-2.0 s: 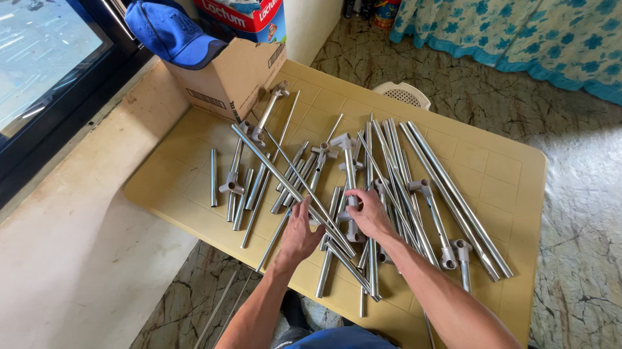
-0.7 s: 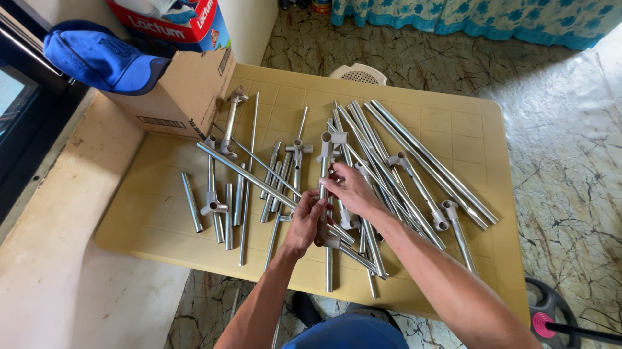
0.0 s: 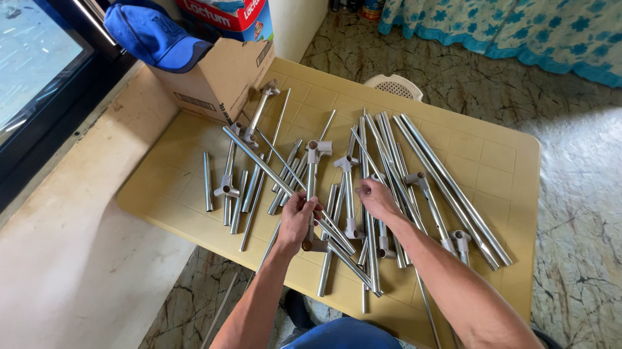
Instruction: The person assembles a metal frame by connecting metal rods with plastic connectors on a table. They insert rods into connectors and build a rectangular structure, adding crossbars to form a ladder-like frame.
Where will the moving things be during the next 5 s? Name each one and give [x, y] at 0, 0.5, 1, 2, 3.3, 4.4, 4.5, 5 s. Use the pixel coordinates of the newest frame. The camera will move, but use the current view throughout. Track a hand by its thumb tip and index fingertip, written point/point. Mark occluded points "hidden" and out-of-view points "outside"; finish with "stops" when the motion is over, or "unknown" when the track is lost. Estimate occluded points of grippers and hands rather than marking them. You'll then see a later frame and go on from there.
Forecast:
short metal rod with a plastic connector at each end: [311, 196] [303, 199] [292, 203] [255, 226] [241, 230] [250, 224] [251, 223] [246, 221]
long thick metal tube: [286, 188] [286, 188] [286, 188] [286, 188] [278, 184] [293, 184] [296, 186] [306, 192]
left hand: [313, 198]/[313, 198] [307, 201]/[306, 199] [295, 207]/[294, 205] [254, 229]/[266, 224] [241, 230]/[250, 224] [251, 224]/[258, 218] [252, 223]/[259, 218] [257, 222]/[256, 217]
right hand: [359, 192]/[359, 186] [357, 202]/[360, 189] [343, 207]/[343, 195] [348, 213]/[343, 198] [320, 230]/[322, 216] [339, 221]/[343, 211] [342, 224]/[345, 214] [357, 238]/[358, 229]

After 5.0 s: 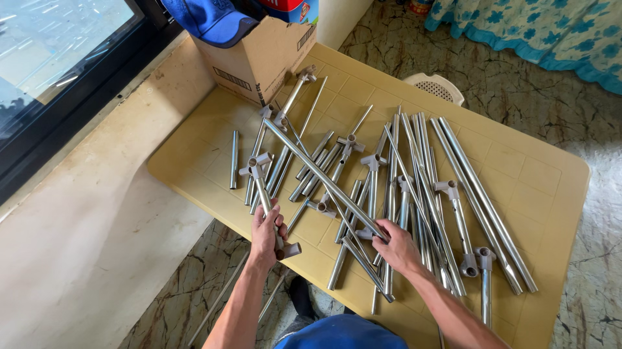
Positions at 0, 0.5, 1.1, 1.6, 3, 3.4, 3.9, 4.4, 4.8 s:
short metal rod with a plastic connector at each end: [266, 205] [274, 204] [289, 200] [296, 204] [257, 197] [253, 198] [245, 198] stops
long thick metal tube: [330, 185] [316, 190] [306, 200] [325, 196] [380, 238] [393, 248] [389, 248] [380, 248] [387, 249]
left hand: [277, 208]/[277, 202] [287, 203]/[286, 202] [299, 196]/[301, 199] [294, 213]/[303, 194] [257, 213]/[257, 193] [254, 213]/[251, 194] [242, 218]/[246, 197] stops
right hand: [375, 238]/[376, 229] [370, 248]/[371, 248] [357, 251]/[353, 236] [354, 237]/[351, 223] [356, 238]/[356, 229] [357, 240]/[352, 229] [348, 240]/[345, 230] [336, 249]/[337, 240] [338, 252]/[340, 245]

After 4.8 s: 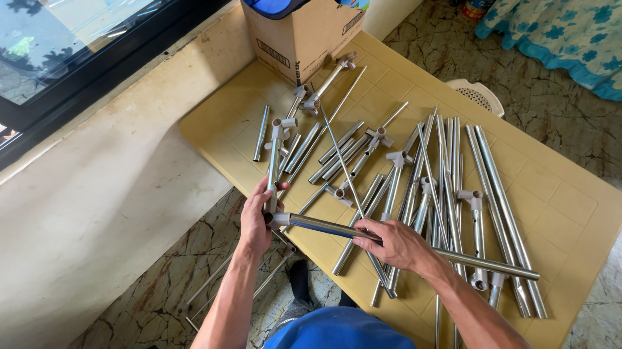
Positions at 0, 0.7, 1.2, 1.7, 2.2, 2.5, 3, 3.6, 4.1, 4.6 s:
short metal rod with a plastic connector at each end: [273, 173] [285, 184] [289, 178] stops
long thick metal tube: [410, 247] [421, 256] [426, 246] [434, 253] [432, 247] [434, 252] [438, 247] [446, 242] [450, 253] [442, 247]
left hand: [267, 194]/[272, 171] [279, 203]/[282, 182] [283, 198]/[286, 176] [282, 196]/[285, 173] [280, 198]/[280, 174] [283, 199]/[283, 174] [283, 200]/[285, 176] [282, 194]/[288, 180] stops
right hand: [356, 242]/[359, 236] [361, 251]/[362, 244] [365, 248]/[363, 234] [366, 245]/[365, 244] [354, 247]/[354, 233] [354, 248]/[359, 242] [352, 247]/[354, 236] [351, 247]/[354, 228] [351, 244]/[357, 248] [340, 245]/[349, 237]

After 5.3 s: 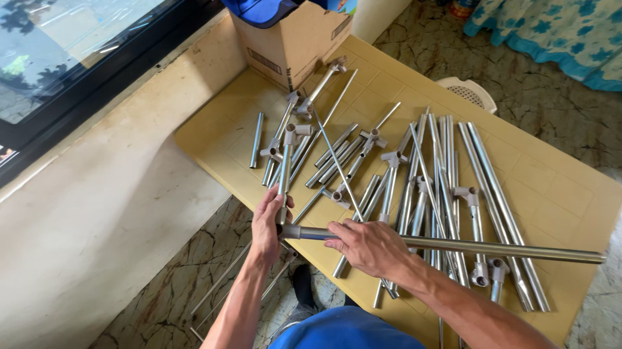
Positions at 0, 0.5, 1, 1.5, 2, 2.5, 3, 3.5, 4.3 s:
short metal rod with a plastic connector at each end: [284, 179] [286, 184] [283, 191] [283, 192] [280, 188] [282, 187] [266, 181] [242, 173] [242, 180]
long thick metal tube: [443, 244] [436, 260] [431, 262] [426, 270] [431, 236] [430, 257] [416, 226] [387, 215] [402, 177]
left hand: [279, 197]/[284, 185] [281, 206]/[286, 190] [276, 209]/[283, 197] [279, 212]/[285, 197] [284, 209]/[283, 192] [287, 222]/[279, 191] [275, 209]/[278, 197] [253, 204]/[256, 186] [251, 202]/[261, 194]
right hand: [328, 248]/[335, 233] [322, 250]/[332, 249] [314, 254]/[328, 256] [316, 258]/[327, 258] [321, 255]/[330, 232] [319, 253]/[339, 259] [315, 247]/[320, 231] [295, 238]/[299, 220] [357, 181]/[341, 198]

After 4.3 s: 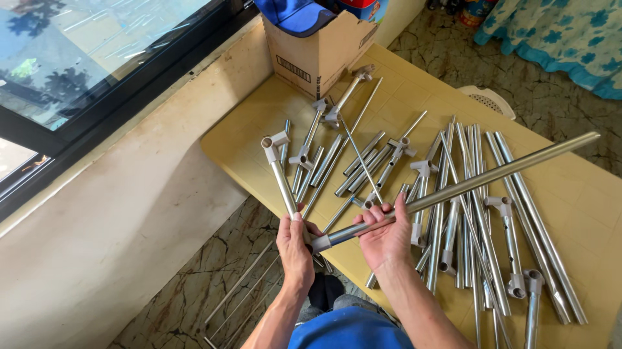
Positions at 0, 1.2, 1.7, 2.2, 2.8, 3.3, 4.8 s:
short metal rod with a plastic connector at each end: [286, 192] [307, 196] [301, 184] [306, 183] [296, 192] [301, 187] [303, 193]
long thick metal tube: [454, 191] [464, 205] [459, 237] [442, 264] [462, 250] [459, 272] [469, 256]
left hand: [296, 214]/[304, 206] [314, 211]/[324, 211] [306, 205]/[316, 199] [312, 222]/[307, 205] [301, 202]/[297, 206] [305, 201]/[305, 200] [307, 204]/[307, 211]
right hand: [405, 195]/[388, 211] [406, 198]/[409, 221] [358, 250]/[360, 231] [340, 252]/[347, 262] [332, 246]/[348, 233] [327, 248]/[347, 246] [326, 248]/[338, 238]

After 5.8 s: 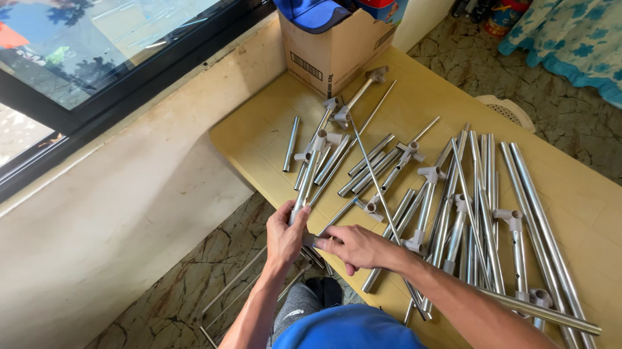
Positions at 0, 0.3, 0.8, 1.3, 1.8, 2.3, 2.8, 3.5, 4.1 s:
short metal rod with a plastic connector at each end: [305, 189] [298, 182] [290, 185] [295, 183] [297, 181] [285, 184] [281, 178] stops
long thick metal tube: [450, 283] [447, 267] [437, 242] [449, 257] [444, 261] [457, 245] [437, 219] [433, 213] [453, 233]
left hand: [307, 207]/[306, 209] [302, 210]/[303, 208] [296, 206]/[298, 207] [299, 207]/[301, 205] [300, 211]/[302, 205] [298, 215]/[303, 213] [293, 199]/[296, 197] [293, 194]/[295, 188] [301, 206]/[299, 193]
right hand: [321, 244]/[329, 250] [320, 244]/[334, 254] [316, 249]/[325, 235] [319, 250]/[335, 247] [323, 251]/[332, 248] [321, 254]/[340, 248] [319, 241]/[331, 226] [320, 237]/[329, 224] [324, 241]/[334, 241]

